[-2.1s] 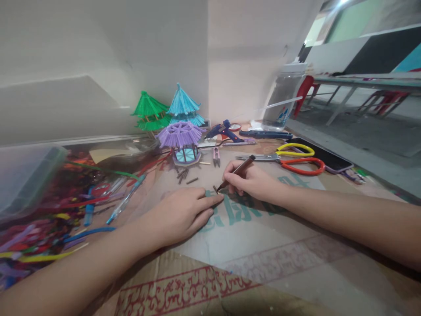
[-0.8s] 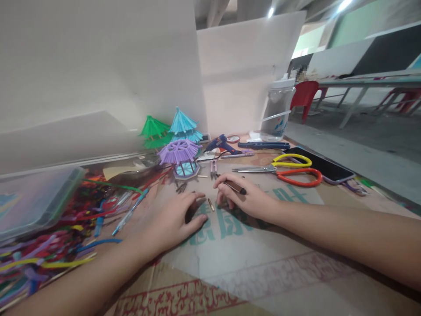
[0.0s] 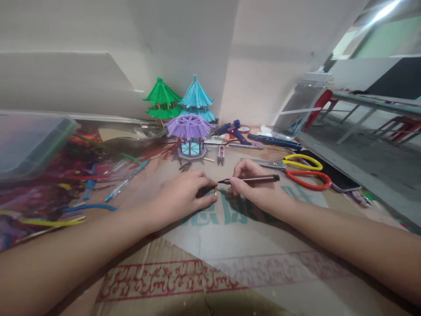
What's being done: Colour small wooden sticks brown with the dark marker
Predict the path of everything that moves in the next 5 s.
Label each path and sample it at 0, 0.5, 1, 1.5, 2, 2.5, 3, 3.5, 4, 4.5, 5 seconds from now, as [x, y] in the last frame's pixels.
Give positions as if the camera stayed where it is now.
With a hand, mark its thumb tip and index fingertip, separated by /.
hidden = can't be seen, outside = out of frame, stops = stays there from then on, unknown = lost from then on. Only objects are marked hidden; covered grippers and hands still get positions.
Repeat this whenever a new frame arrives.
dark brown marker: [249, 180] [244, 185] [241, 185] [241, 184] [240, 184] [240, 185] [240, 185] [243, 184] [241, 184] stops
left hand: [216, 197]/[214, 189] [214, 197]/[212, 191] [211, 197]/[207, 193] [211, 197]/[209, 193] [211, 197]/[209, 194] [210, 198]/[204, 195] [206, 186]/[212, 187] [207, 189]/[211, 192] stops
right hand: [228, 180]/[237, 179] [222, 186]/[234, 185] [220, 187]/[231, 186] [219, 188]/[231, 187] [219, 187]/[231, 186] [219, 188]/[231, 188] [218, 189]/[230, 188] [223, 184]/[230, 187] [221, 186]/[229, 189] [218, 191]/[226, 192] [218, 191]/[226, 192]

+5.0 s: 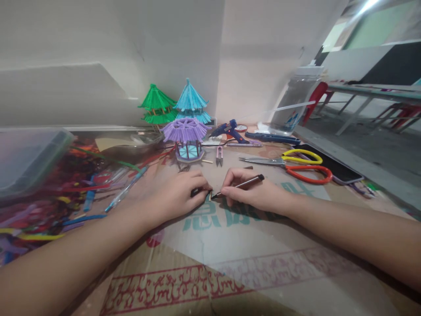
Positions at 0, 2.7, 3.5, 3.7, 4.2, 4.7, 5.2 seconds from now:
dark brown marker: [238, 186] hidden hidden hidden [250, 177] [244, 183] [242, 184]

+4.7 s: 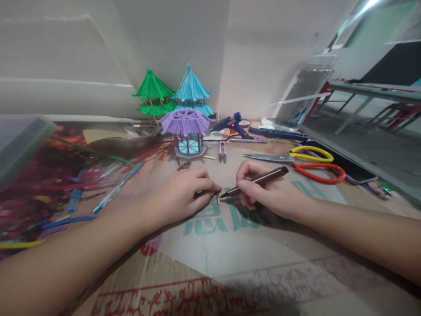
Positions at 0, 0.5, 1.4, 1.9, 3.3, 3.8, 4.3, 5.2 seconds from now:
dark brown marker: [254, 183] [251, 184] [251, 181] [248, 172] [246, 183] stops
right hand: [234, 187]/[243, 187] [231, 187]/[240, 190] [231, 185]/[239, 187] [238, 168]/[240, 174] [229, 187]/[237, 189] [229, 185]/[236, 187] [229, 189]/[236, 191] [229, 184]/[236, 188]

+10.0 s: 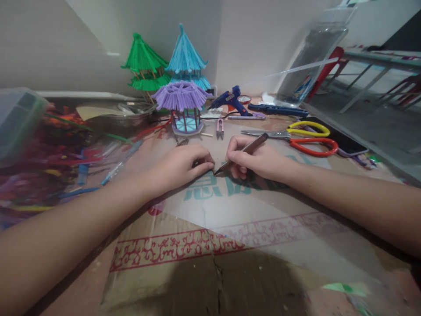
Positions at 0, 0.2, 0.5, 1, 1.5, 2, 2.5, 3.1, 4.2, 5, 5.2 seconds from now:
dark brown marker: [241, 154] [241, 155] [240, 153] [238, 154] [239, 156] [239, 155] [239, 156] [238, 157] [237, 156] [251, 138] [251, 136]
small wooden stick: [214, 172] [214, 173] [212, 173] [211, 174] [211, 174] [211, 174] [211, 174] [210, 173] [209, 172] [212, 166] [209, 160]
left hand: [212, 165]/[210, 168] [212, 165]/[209, 169] [211, 166]/[208, 168] [209, 166]/[207, 168] [209, 167]/[207, 168] [208, 167]/[206, 167] [208, 167]/[206, 168] [207, 167]/[205, 168] [207, 168]/[204, 168] [215, 176]/[213, 166] [215, 171]/[212, 162]
right hand: [225, 159]/[232, 162] [225, 159]/[233, 162] [224, 156]/[232, 159] [222, 158]/[229, 161] [222, 160]/[231, 163] [223, 159]/[231, 162] [223, 160]/[230, 163] [223, 160]/[230, 163] [222, 161]/[229, 163] [235, 137]/[240, 143] [235, 135]/[239, 142]

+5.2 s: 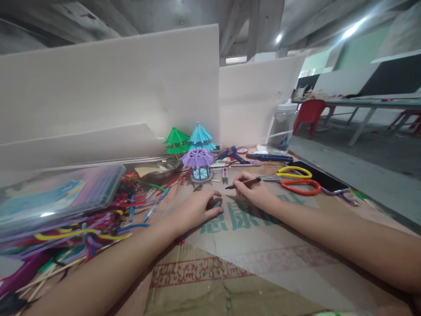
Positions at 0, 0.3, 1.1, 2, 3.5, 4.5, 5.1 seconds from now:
dark brown marker: [243, 183] [243, 184] [242, 187] [244, 177] [241, 186] [243, 191] [241, 192]
small wooden stick: [218, 201] [216, 199] [205, 194] hidden hidden hidden hidden
small wooden stick: [216, 181] [216, 181] [216, 181] hidden [221, 204] stops
left hand: [222, 210]/[220, 202] [218, 204]/[219, 204] [188, 180]/[186, 185] [218, 196]/[219, 198] [224, 209]/[220, 203] [224, 211]/[223, 200] [225, 210]/[222, 200]
right hand: [233, 183]/[236, 187] [231, 184]/[236, 187] [231, 188]/[233, 191] [238, 174]/[238, 179] [231, 185]/[230, 185] [232, 193]/[235, 193] [230, 193]/[232, 196]

